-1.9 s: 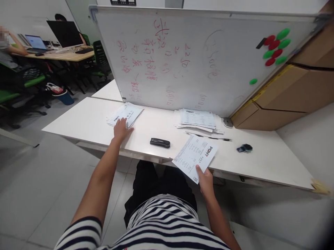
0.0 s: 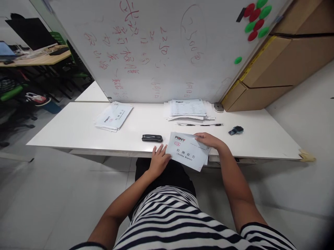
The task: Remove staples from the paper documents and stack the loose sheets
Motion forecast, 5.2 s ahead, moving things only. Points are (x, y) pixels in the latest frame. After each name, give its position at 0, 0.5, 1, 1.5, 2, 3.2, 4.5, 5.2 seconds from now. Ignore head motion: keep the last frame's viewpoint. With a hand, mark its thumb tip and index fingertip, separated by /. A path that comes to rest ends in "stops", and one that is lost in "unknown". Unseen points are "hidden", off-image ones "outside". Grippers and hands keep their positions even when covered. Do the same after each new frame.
pale blue testing report: (187, 150) (184, 145) (180, 134) (170, 139) (171, 141) (184, 148) (176, 153) (178, 151)
left hand: (169, 158)/(170, 157) (165, 148)/(168, 146) (160, 145)/(162, 141) (156, 144)/(156, 141) (160, 146)/(160, 143) (156, 142)/(153, 137) (167, 131)/(163, 124) (159, 142)/(156, 137)
right hand: (195, 139)/(190, 137) (199, 134)/(197, 127) (192, 142)/(191, 137) (182, 145)/(182, 139) (181, 146)/(180, 144) (195, 155)/(195, 154) (188, 158)/(187, 156) (190, 155)/(190, 152)

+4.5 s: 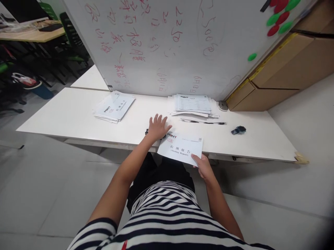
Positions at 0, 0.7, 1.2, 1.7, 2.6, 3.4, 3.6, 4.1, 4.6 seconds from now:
pale blue testing report: (181, 148) (183, 145) (191, 144) (190, 143) (195, 102) stops
left hand: (171, 125)/(167, 117) (162, 136)/(159, 130) (160, 132)/(157, 130) stops
right hand: (191, 153)/(190, 152) (194, 151)/(194, 148) (206, 150)/(205, 145) (204, 150)/(204, 145) (206, 102)/(208, 100) (202, 104)/(211, 96) (194, 111)/(194, 106) (194, 112)/(191, 110) (194, 115)/(189, 110)

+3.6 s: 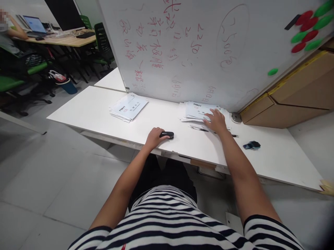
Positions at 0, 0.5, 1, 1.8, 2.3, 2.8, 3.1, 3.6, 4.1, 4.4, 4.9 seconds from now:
pale blue testing report: (129, 106) (129, 106) (129, 106) (129, 106) (129, 106) (131, 103) (131, 101) (132, 104) (131, 103) (131, 103) (128, 99)
left hand: (169, 137)/(165, 133) (168, 137)/(164, 133) (169, 137)/(164, 133) (168, 137)/(165, 133) (155, 123)/(155, 119) (135, 113)/(127, 112) (126, 110)/(125, 111) (135, 115)/(126, 111) unknown
right hand: (204, 120)/(205, 115) (204, 121)/(201, 119) (203, 124)/(199, 119) (203, 123)/(199, 119) (191, 132)/(191, 124) (189, 134)/(188, 129) stops

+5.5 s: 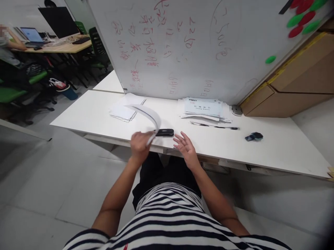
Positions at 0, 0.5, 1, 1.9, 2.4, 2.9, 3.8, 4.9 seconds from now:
pale blue testing report: (148, 119) (189, 143) (192, 144) (193, 154) (185, 137) (185, 138) (199, 140) (194, 147)
left hand: (152, 140)/(152, 137) (175, 155)/(177, 155) (175, 155)/(177, 150) (176, 162)/(178, 163) (168, 143)/(169, 138) (165, 144)/(166, 142) (175, 144)/(177, 145) (170, 138)/(167, 133)
right hand: (180, 146)/(181, 133) (187, 156)/(183, 159) (185, 157)/(183, 163) (211, 160)/(208, 156) (197, 146)/(195, 144) (196, 148)/(196, 144) (207, 150)/(207, 147) (201, 155)/(202, 152)

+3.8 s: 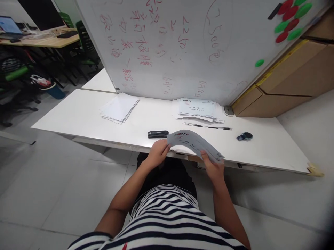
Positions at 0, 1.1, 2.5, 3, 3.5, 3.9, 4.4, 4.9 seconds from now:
pale blue testing report: (194, 142) (189, 149) (183, 151) (184, 151) (195, 149) (194, 149) (192, 150) (202, 119)
left hand: (170, 146)/(172, 146) (165, 139)/(161, 134) (174, 126)/(169, 121) (163, 134)/(161, 135) stops
right hand: (201, 151)/(202, 148) (195, 156)/(196, 152) (189, 158)/(189, 156) (191, 158)/(191, 155) (205, 157)/(205, 154) (203, 158)/(203, 156) (201, 159)/(201, 157) (207, 127)/(210, 124)

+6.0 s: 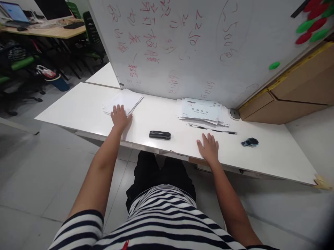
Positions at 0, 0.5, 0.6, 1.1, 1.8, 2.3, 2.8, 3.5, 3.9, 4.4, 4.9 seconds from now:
blank white sheet: (124, 101) (124, 101) (124, 101) (124, 101) (123, 102) (124, 102) (123, 102) (167, 130) (193, 151) (198, 154) (198, 152)
left hand: (132, 114)/(124, 106) (129, 114)/(119, 109) (129, 114)/(121, 109) (128, 116)/(121, 111) (124, 114)/(124, 116) (128, 115)/(122, 111) (127, 115)/(124, 116) (163, 147)/(168, 144) (169, 160)/(171, 150) (127, 116)/(122, 113) (123, 115)/(122, 116)

